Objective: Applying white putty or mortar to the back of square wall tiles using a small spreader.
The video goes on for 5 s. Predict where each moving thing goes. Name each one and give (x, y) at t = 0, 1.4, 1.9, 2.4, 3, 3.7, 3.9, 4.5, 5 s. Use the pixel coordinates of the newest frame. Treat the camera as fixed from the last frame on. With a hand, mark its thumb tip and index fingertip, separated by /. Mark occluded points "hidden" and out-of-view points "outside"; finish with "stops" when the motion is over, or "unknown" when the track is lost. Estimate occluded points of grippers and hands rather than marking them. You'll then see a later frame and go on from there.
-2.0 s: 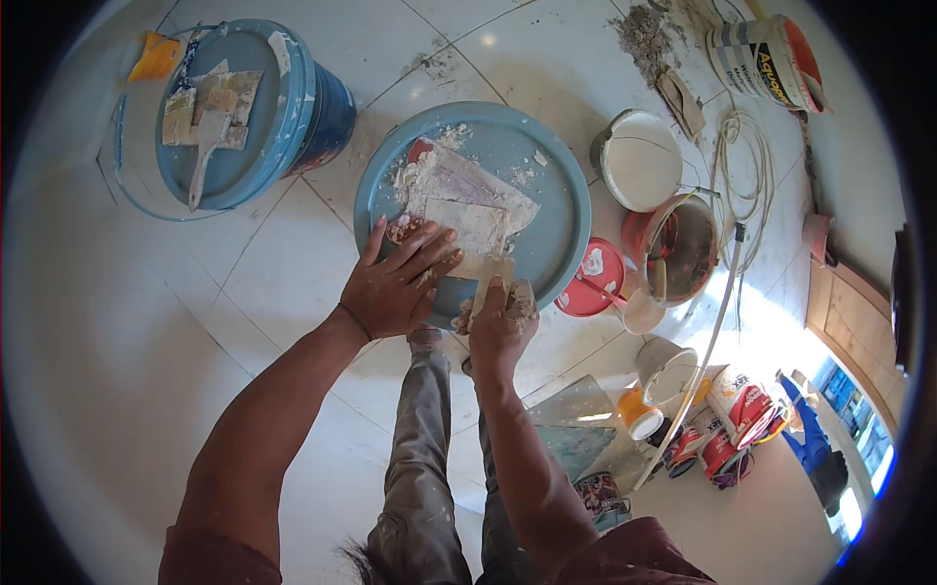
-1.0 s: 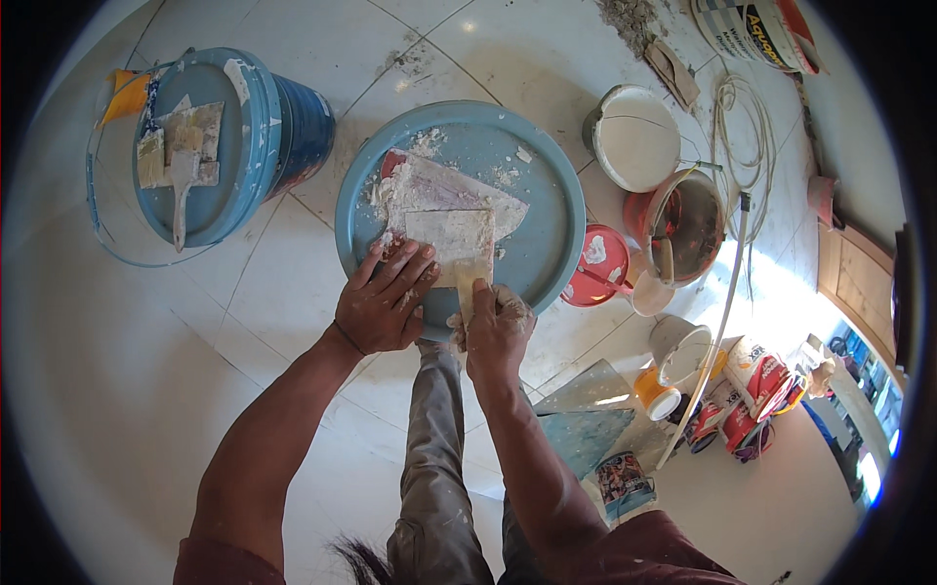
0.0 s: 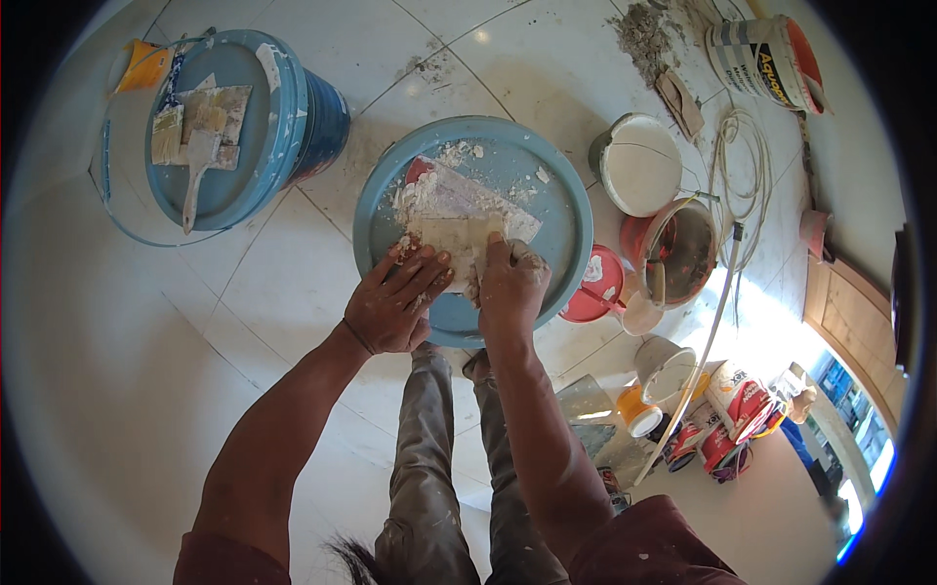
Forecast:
square putty-coated plate: (451, 252) (475, 253) (471, 258) (472, 253) (475, 253) (475, 263) stops
small metal scraper: (488, 246) (513, 225) (496, 226) (520, 267) (510, 232) (485, 254) (488, 258) (500, 246) (609, 303)
left hand: (423, 312)/(449, 271) (433, 313)/(457, 267) (429, 313)/(452, 266) (429, 312)/(453, 266) (426, 308)/(454, 264) (434, 308)/(462, 268) (432, 308)/(460, 268) (440, 311)/(462, 268) (455, 300)/(465, 275)
right hand: (500, 242)/(483, 265) (524, 219)/(535, 228) (509, 225)/(518, 221) (525, 264)/(532, 264) (515, 237)/(514, 227) (501, 249)/(495, 242) (502, 264)/(496, 256) (507, 262)/(500, 253) (609, 306)/(611, 323)

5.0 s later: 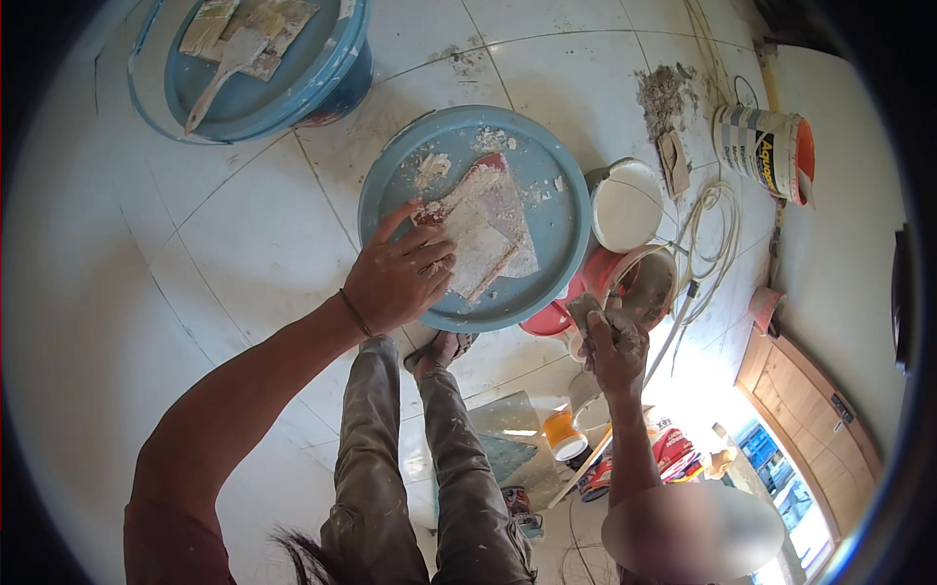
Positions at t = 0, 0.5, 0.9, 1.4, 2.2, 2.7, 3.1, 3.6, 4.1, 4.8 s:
square putty-coated plate: (474, 252) (474, 261) (473, 227) (499, 241) (507, 243) (509, 239) (495, 244) (494, 236) (508, 231) (480, 249)
small metal scraper: (586, 314) (525, 382) (541, 365) (502, 276) (478, 248) (492, 246) (482, 262) (499, 246) (502, 229) (512, 350)
left hand: (442, 279)/(459, 256) (467, 268)/(507, 234) (442, 236)/(434, 232) (444, 332)/(458, 300) (449, 334)/(462, 293) (448, 334)/(464, 288) (444, 334)/(461, 287) (442, 329)/(461, 284) (444, 332)/(460, 288) (463, 272)/(450, 217)
right hand: (586, 317)/(584, 333) (533, 385)/(523, 399) (546, 370)/(532, 380) (499, 282)/(487, 282) (486, 249)/(475, 258) (494, 255)/(485, 263) (494, 253)/(486, 264) (505, 250)/(493, 261) (499, 226)/(489, 229) (511, 361)/(510, 356)

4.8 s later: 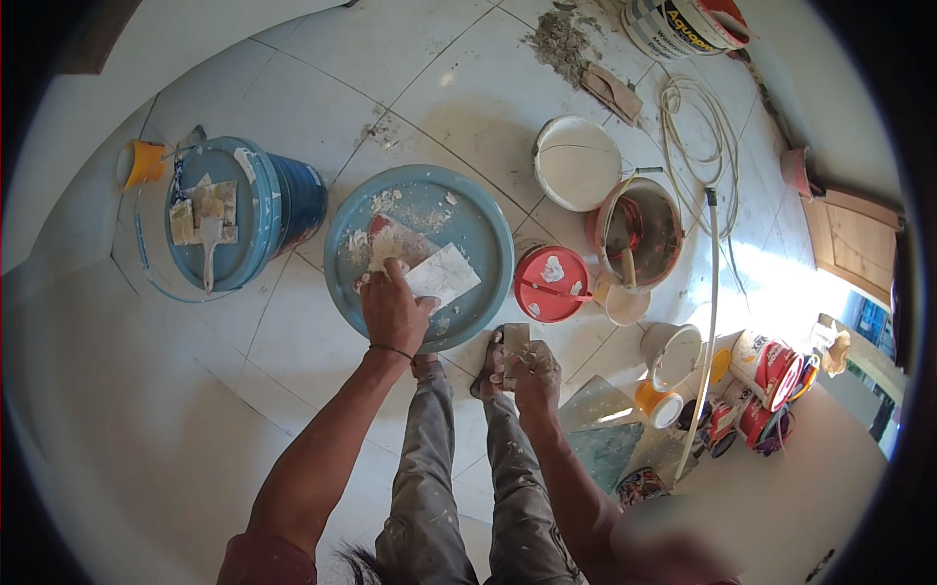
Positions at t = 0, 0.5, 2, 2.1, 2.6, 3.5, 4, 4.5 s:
square putty-coated plate: (442, 276) (406, 310) (411, 321) (408, 316) (378, 319) (347, 333) (415, 406) (581, 454)
small metal scraper: (515, 345) (472, 352) (449, 316) (466, 306) (424, 352) (503, 376) (534, 385) (612, 477)
left hand: (440, 300)/(404, 266) (409, 333)/(402, 302) (418, 371)/(398, 321) (416, 379)/(349, 317) (396, 344)/(384, 292) (395, 370)/(391, 323) (414, 419)/(422, 377) (586, 463)/(574, 442)
right hand: (518, 354)/(516, 351) (462, 364)/(466, 336) (452, 325)/(441, 325) (467, 318)/(453, 316) (424, 376)/(424, 332) (377, 350)/(386, 343) (516, 409)/(509, 411) (610, 486)/(594, 481)

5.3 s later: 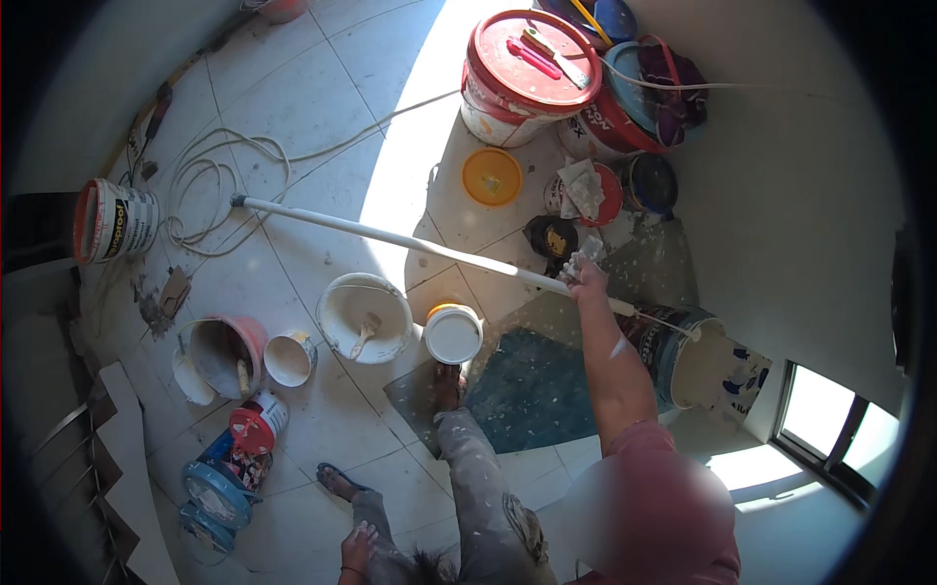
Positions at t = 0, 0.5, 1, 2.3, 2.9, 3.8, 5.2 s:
square putty-coated plate: (317, 541) (345, 542) (220, 564) hidden hidden hidden hidden
small metal scraper: (577, 263) (376, 464) (219, 503) (197, 479) (203, 484) (196, 484) (212, 521)
wide red putty-covered spreader: (197, 514) (197, 514) (197, 514) (197, 514) (197, 514) (196, 511) (198, 551)
left hand: (344, 533)/(348, 527) (344, 540)/(346, 531) (216, 563)/(218, 562) (191, 537)/(201, 552) (205, 535)/(229, 552) (215, 520)/(204, 524) (213, 557)/(205, 538)
right hand: (549, 252)/(546, 254) (380, 480)/(379, 478) (224, 513)/(222, 509) (206, 495)/(193, 478) (215, 500)/(196, 481) (198, 491)/(199, 491) (212, 529)/(208, 519)

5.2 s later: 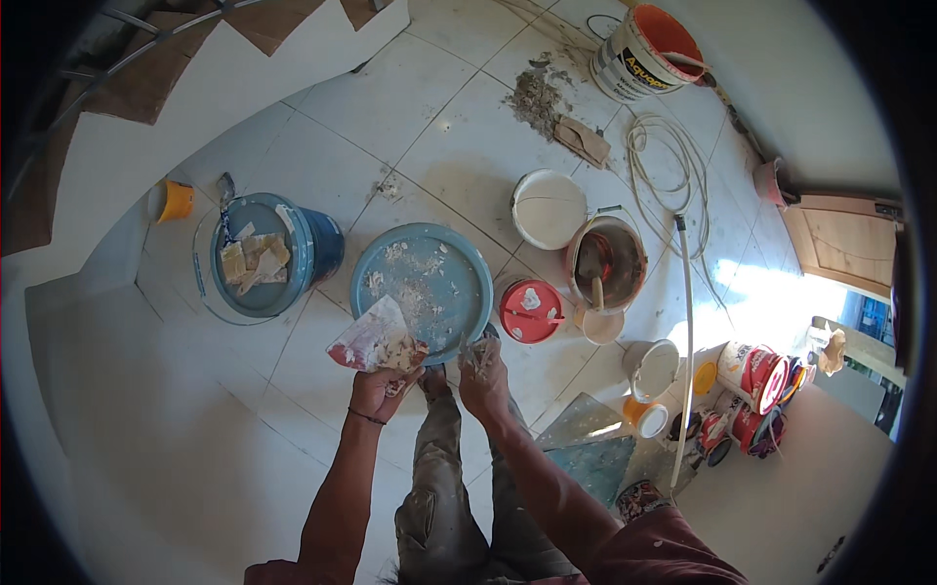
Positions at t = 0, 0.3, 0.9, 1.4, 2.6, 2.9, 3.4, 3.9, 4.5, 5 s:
small metal scraper: (476, 351) (370, 368) (412, 325) (354, 383) (394, 343) (453, 318) (445, 301) stops
wide red putty-covered spreader: (376, 338) (380, 334) (388, 366) (373, 355) (355, 373) (365, 377) (385, 321) (412, 329) stops
left hand: (399, 373)/(399, 333) (405, 380)/(394, 347) (415, 389)/(405, 352) (395, 399)/(384, 366) (376, 371)/(391, 368) (378, 376)/(382, 393) (376, 345)/(383, 353) (384, 347)/(365, 337) (490, 533)/(464, 490) (427, 579)/(423, 544)
right hand: (470, 360)/(474, 344) (382, 389)/(372, 347) (412, 343)/(406, 315) (370, 397)/(359, 361) (397, 365)/(397, 332) (453, 323)/(456, 315) (481, 364)/(482, 360) (499, 369)/(496, 370) (424, 481)/(397, 494) outside

